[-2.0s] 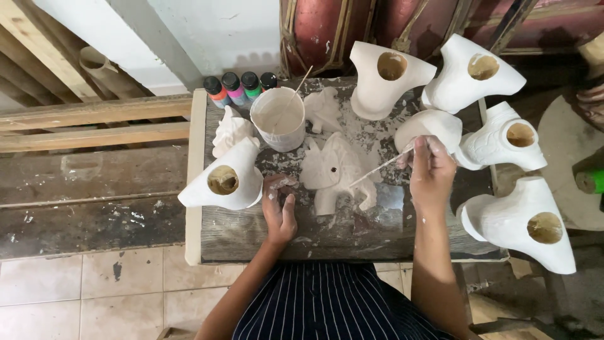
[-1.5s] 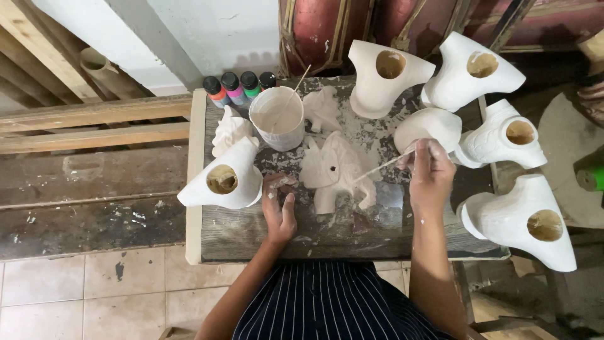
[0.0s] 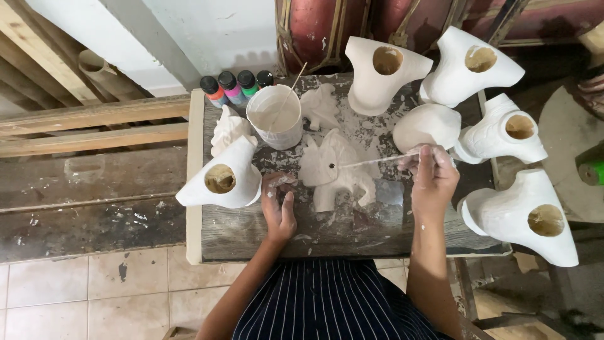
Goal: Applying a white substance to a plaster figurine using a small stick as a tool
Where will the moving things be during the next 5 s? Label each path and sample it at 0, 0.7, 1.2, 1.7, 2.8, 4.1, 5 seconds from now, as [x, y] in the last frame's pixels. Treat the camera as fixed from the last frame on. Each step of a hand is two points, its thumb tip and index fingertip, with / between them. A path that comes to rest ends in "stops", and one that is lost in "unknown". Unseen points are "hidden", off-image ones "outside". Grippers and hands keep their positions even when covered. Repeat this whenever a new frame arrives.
thin white-coated applicator stick: [377, 161] [378, 155] [374, 147] [374, 143] [394, 159] [392, 161] [403, 168]
right hand: [426, 147]/[412, 154] [423, 146]/[408, 149] [417, 140]/[402, 144] [406, 133]/[391, 138] [443, 138]/[427, 151] [446, 147]/[427, 158] [456, 163]/[434, 171]

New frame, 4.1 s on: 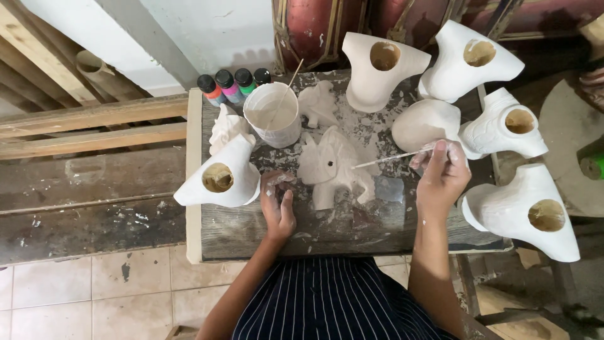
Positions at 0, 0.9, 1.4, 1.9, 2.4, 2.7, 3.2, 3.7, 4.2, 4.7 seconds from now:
thin white-coated applicator stick: [391, 158] [402, 164] [401, 166] [393, 173] [397, 178] [402, 181] [390, 187] [391, 190] [393, 188] [399, 187]
right hand: [445, 142]/[426, 154] [455, 158]/[433, 167] [453, 164]/[435, 167] [447, 172]/[428, 175] [451, 189]/[432, 187] [449, 191]/[432, 188] [439, 201]/[421, 201] [437, 209]/[420, 207] [440, 209]/[422, 207] [445, 208]/[430, 208]

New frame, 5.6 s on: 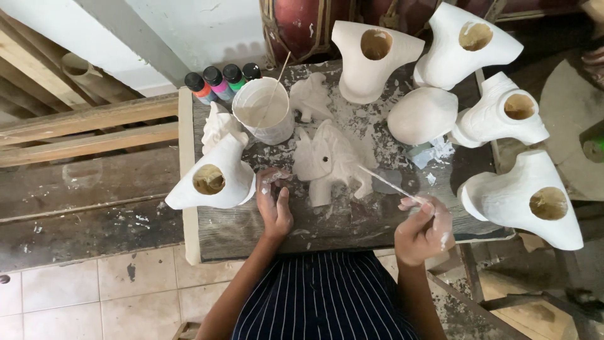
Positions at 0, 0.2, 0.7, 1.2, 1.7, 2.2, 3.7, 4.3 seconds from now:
thin white-coated applicator stick: [391, 185] [400, 186] [400, 187] [396, 188] [385, 190] [386, 189] [385, 196] [407, 191]
right hand: [430, 202]/[416, 200] [442, 207]/[425, 206] [440, 208]/[428, 203] [437, 208]/[422, 207] [426, 212]/[411, 207] [429, 216]/[414, 211] [418, 216]/[410, 208] [450, 215]/[435, 207]

